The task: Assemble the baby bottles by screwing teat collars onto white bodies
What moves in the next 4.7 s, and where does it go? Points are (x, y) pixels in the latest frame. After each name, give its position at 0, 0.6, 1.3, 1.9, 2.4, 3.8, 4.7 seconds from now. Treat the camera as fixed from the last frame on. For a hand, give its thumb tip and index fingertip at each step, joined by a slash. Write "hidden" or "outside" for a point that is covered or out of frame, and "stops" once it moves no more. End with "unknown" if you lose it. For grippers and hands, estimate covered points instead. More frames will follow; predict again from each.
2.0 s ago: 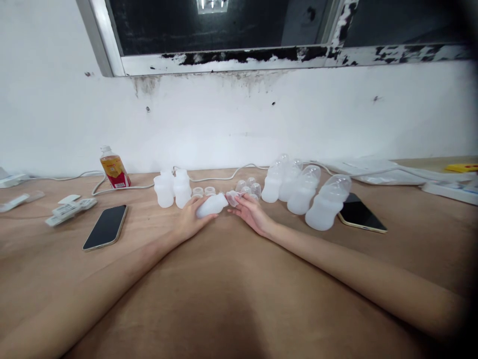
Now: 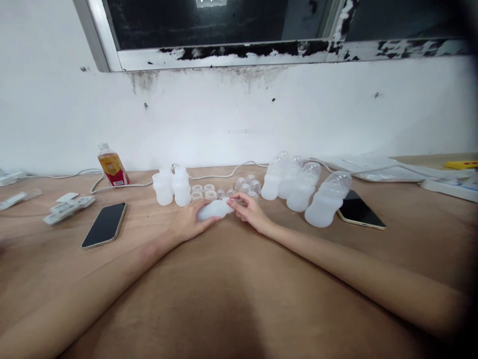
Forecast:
teat collar with clear teat: (231, 205) (235, 211) (231, 211) (228, 202) (220, 193) (219, 194) (227, 202)
clear dome cap: hidden hidden (252, 198) (242, 190) (232, 213) (241, 193) (238, 199)
left hand: (218, 217)/(213, 202) (221, 224)/(219, 205) (220, 226)/(216, 210) (216, 215)/(212, 204) (210, 203)/(208, 200) (210, 204)/(208, 202) (216, 214)/(212, 204)
right hand: (229, 202)/(227, 202) (232, 199)/(235, 212) (226, 209)/(227, 211) (237, 192)/(236, 198) (229, 217)/(227, 207) (246, 191)/(246, 189) (236, 205)/(234, 193)

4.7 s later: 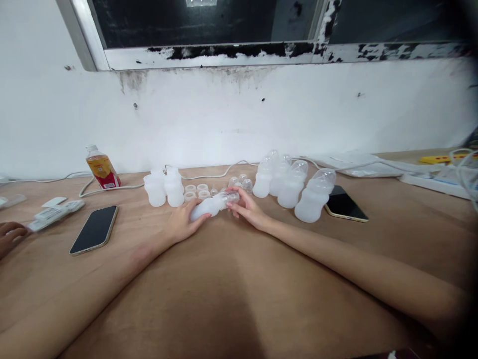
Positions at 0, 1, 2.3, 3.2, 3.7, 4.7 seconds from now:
white baby bottle body: (205, 209) (210, 212) (271, 194) stops
teat collar with clear teat: (220, 201) (222, 200) hidden (276, 172) stops
clear dome cap: (230, 197) (228, 196) (274, 165) stops
translucent screw collar ring: (203, 194) (203, 194) (203, 194) (203, 194) (203, 194) (203, 212)
clear silicone teat: (217, 199) (217, 199) (217, 199) (217, 199) (217, 199) (216, 212)
left hand: (209, 213)/(206, 204) (214, 219)/(214, 206) (222, 237)/(222, 218) unknown
right hand: (229, 204)/(226, 192) (224, 209)/(218, 193) (263, 176)/(264, 160) (220, 240)/(213, 218) (220, 238)/(213, 219) (216, 209)/(217, 213)

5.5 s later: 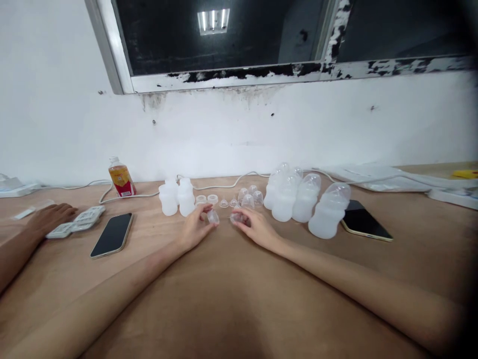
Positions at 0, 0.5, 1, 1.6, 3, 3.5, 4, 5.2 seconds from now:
translucent screw collar ring: (213, 216) (218, 221) (218, 221) (216, 222) (225, 228) stops
clear silicone teat: (235, 217) (238, 212) (221, 219) (218, 220) (225, 225) stops
left hand: (216, 223)/(213, 207) (219, 228)/(215, 212) (221, 228)/(217, 212) (220, 229)/(219, 213) (221, 223)/(221, 223) (221, 225)/(220, 225) (221, 230)/(222, 225) (222, 232)/(221, 225)
right hand: (236, 222)/(232, 213) (238, 217)/(232, 208) (227, 223)/(217, 211) (226, 224)/(217, 218) (227, 222)/(223, 223) (227, 223)/(224, 222) (227, 230)/(223, 222) (226, 232)/(221, 223)

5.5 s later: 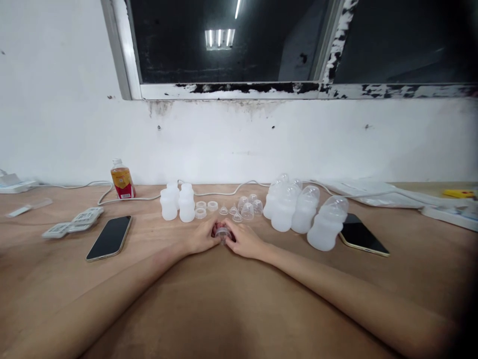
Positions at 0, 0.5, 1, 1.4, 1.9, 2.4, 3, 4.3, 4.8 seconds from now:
translucent screw collar ring: (222, 232) (222, 228) (224, 229) (225, 229) (224, 227) (224, 234) (219, 240) (239, 209) (234, 222)
clear silicone teat: (222, 234) (222, 226) (224, 225) (225, 226) (224, 225) (224, 229) (219, 231) (244, 206) (238, 221)
white baby bottle body: (187, 204) (187, 204) (187, 204) (187, 204) (187, 204) (187, 204) (186, 205) (219, 217) (220, 225)
left hand: (222, 237)/(221, 232) (221, 226)/(221, 225) (222, 225)/(222, 225) (222, 224)/(222, 224) (222, 229)/(220, 223) (223, 232)/(225, 224) (190, 204)/(183, 192) (221, 226)/(217, 209) (217, 235)/(220, 216)
right hand: (226, 238)/(221, 229) (226, 227)/(217, 220) (226, 225)/(219, 222) (226, 224)/(220, 224) (228, 228)/(218, 217) (227, 230)/(220, 231) (222, 246)/(211, 239) (240, 210)/(240, 201) (232, 232)/(225, 217)

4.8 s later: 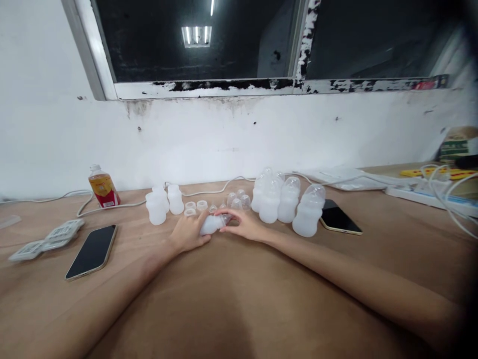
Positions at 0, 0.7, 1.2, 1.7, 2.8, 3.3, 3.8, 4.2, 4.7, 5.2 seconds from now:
translucent screw collar ring: (223, 219) (220, 222) (220, 224) (223, 229) (224, 232) (192, 202) (203, 206) (217, 215) (218, 219) (220, 224)
clear silicone teat: (227, 218) (226, 219) (225, 224) hidden (232, 233) (193, 193) (208, 200) (223, 214) (224, 217) (227, 222)
white baby bottle body: (210, 224) (209, 225) (209, 227) (215, 232) (212, 232) (190, 215) (197, 213) (208, 220) (208, 225) (212, 229)
clear dome cap: (237, 204) (237, 204) (237, 204) (237, 204) hidden (225, 225) (232, 209) (227, 215) (224, 217) (227, 221)
left hand: (208, 235)/(210, 215) (207, 237)/(210, 216) (208, 238)/(209, 218) (209, 233)/(214, 219) (211, 236)/(210, 225) (199, 215)/(190, 207) (201, 221)/(193, 209) (205, 229)/(203, 217) (205, 235)/(205, 217) (216, 244)/(213, 223)
right hand: (222, 230)/(214, 216) (218, 225)/(218, 227) (220, 233)/(215, 218) (214, 222)/(229, 234) (241, 220)/(244, 222) (222, 224)/(222, 219) (238, 207)/(233, 201) (225, 218)/(220, 209) (221, 224)/(218, 213) (222, 229)/(219, 218)

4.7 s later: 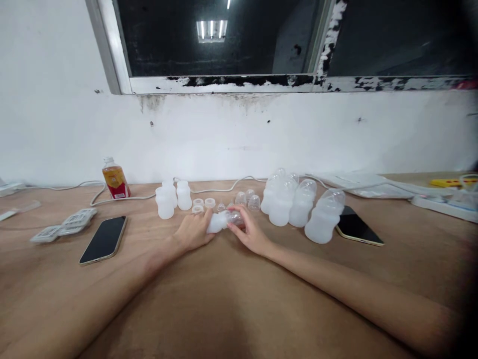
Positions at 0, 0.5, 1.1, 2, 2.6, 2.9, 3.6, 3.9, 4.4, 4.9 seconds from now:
translucent screw collar ring: (227, 217) (230, 222) (255, 220) (287, 207) (304, 200) stops
clear silicone teat: (233, 216) (236, 221) hidden hidden (307, 190) stops
white baby bottle body: (217, 222) (221, 227) (249, 244) (296, 223) stops
clear dome cap: (235, 216) (237, 220) (257, 210) (290, 196) (307, 189) stops
translucent screw collar ring: (197, 209) (197, 209) (197, 209) (197, 209) (197, 209) (197, 209) (198, 211) (216, 226) (211, 220) (207, 218)
clear silicone teat: (236, 213) (236, 213) (236, 213) (236, 213) (236, 213) (236, 213) (235, 213) (236, 214) (228, 220) (237, 207)
left hand: (212, 232)/(214, 215) (224, 242)/(221, 221) (245, 277)/(248, 242) (245, 271)/(245, 248) (225, 252)/(222, 225) (226, 252)/(224, 225) (206, 224)/(207, 214) (212, 231)/(220, 227) (210, 227)/(213, 211) (208, 224)/(208, 209)
right hand: (231, 223)/(227, 211) (231, 228)/(228, 216) (255, 233)/(246, 219) (296, 212)/(298, 194) (223, 246)/(218, 228) (224, 245)/(218, 228) (237, 214)/(240, 207) (236, 213)/(237, 212) (229, 224)/(223, 216) (238, 209)/(234, 202)

